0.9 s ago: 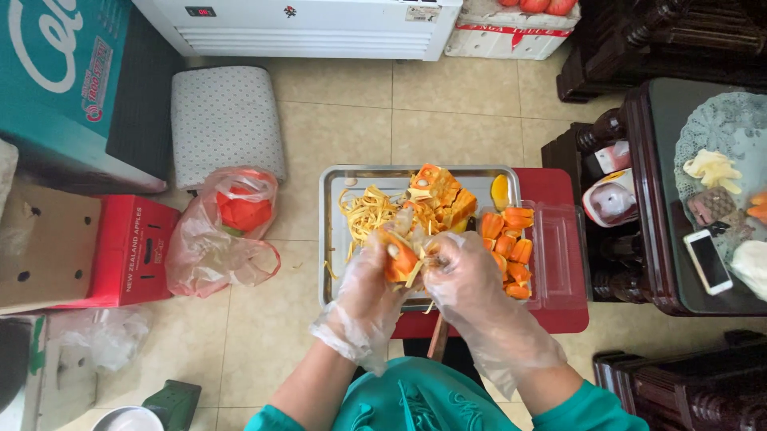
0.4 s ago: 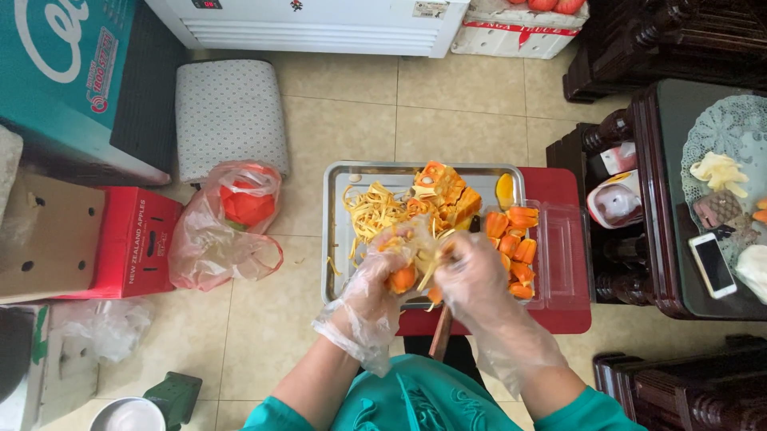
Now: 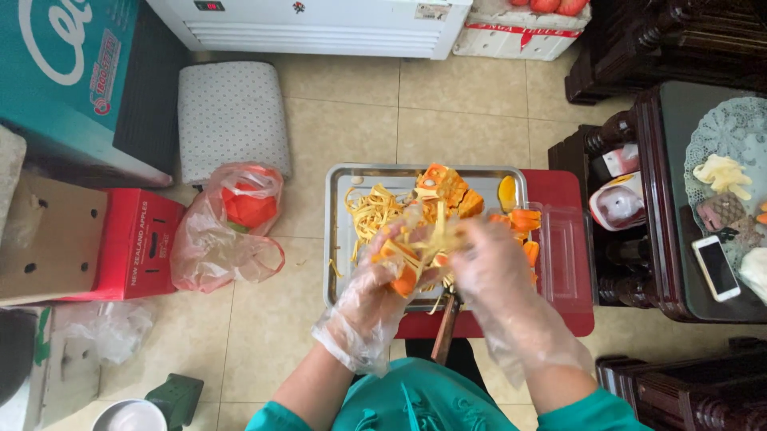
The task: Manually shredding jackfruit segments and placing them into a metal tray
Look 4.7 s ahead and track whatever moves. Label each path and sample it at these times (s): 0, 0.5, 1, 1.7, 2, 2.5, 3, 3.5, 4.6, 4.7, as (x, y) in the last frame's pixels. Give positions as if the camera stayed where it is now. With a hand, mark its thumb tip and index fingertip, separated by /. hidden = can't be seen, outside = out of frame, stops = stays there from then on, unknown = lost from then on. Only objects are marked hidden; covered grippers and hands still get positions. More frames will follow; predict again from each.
orange jackfruit segment with pale fibers: (404, 263) (403, 263) (419, 276) (407, 256) (394, 248) (381, 239) (387, 241) (383, 232) (398, 246) (399, 247)
left hand: (404, 264)/(410, 214) (422, 291)/(409, 220) (412, 308)/(428, 232) (415, 273)/(412, 223) (377, 249)/(382, 207) (377, 245)/(374, 209) (374, 230)/(381, 201) (366, 229)/(378, 193) (396, 245)/(405, 198) (396, 249)/(406, 204)
right hand: (452, 252)/(450, 234) (427, 259)/(427, 248) (429, 270)/(448, 277) (448, 251)/(445, 256) (456, 244)/(459, 237) (463, 234)/(481, 186) (416, 267)/(406, 256) (424, 241)/(433, 233) (425, 239)/(438, 245) (421, 242)/(437, 249)

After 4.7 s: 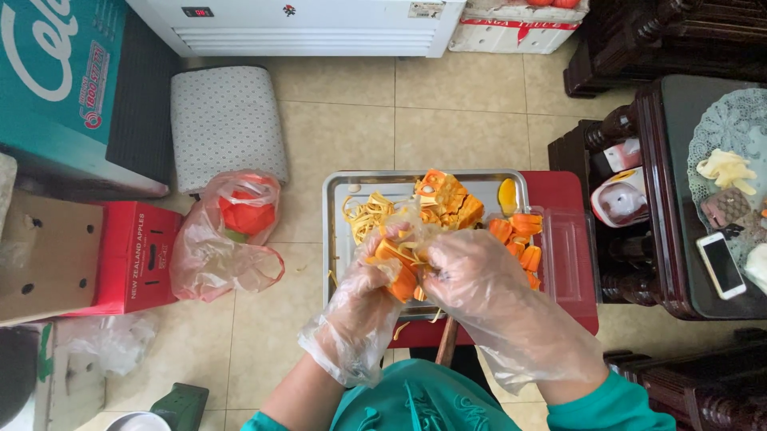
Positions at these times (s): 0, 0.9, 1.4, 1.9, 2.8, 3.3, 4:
orange jackfruit segment with pale fibers: (398, 268) (385, 271) (404, 289) (405, 282) (409, 264) (357, 282) (364, 268)
left hand: (395, 270)/(404, 222) (376, 278)/(405, 220) (401, 305)/(428, 241) (400, 283)/(433, 220) (399, 246)/(412, 249) (336, 271)/(388, 250) (349, 257)/(360, 236)
right hand: (420, 263)/(437, 270) (441, 256)/(447, 253) (406, 286)/(406, 287) (436, 271)/(434, 272) (433, 235)/(439, 241) (413, 249)/(411, 226) (426, 269)/(422, 245)

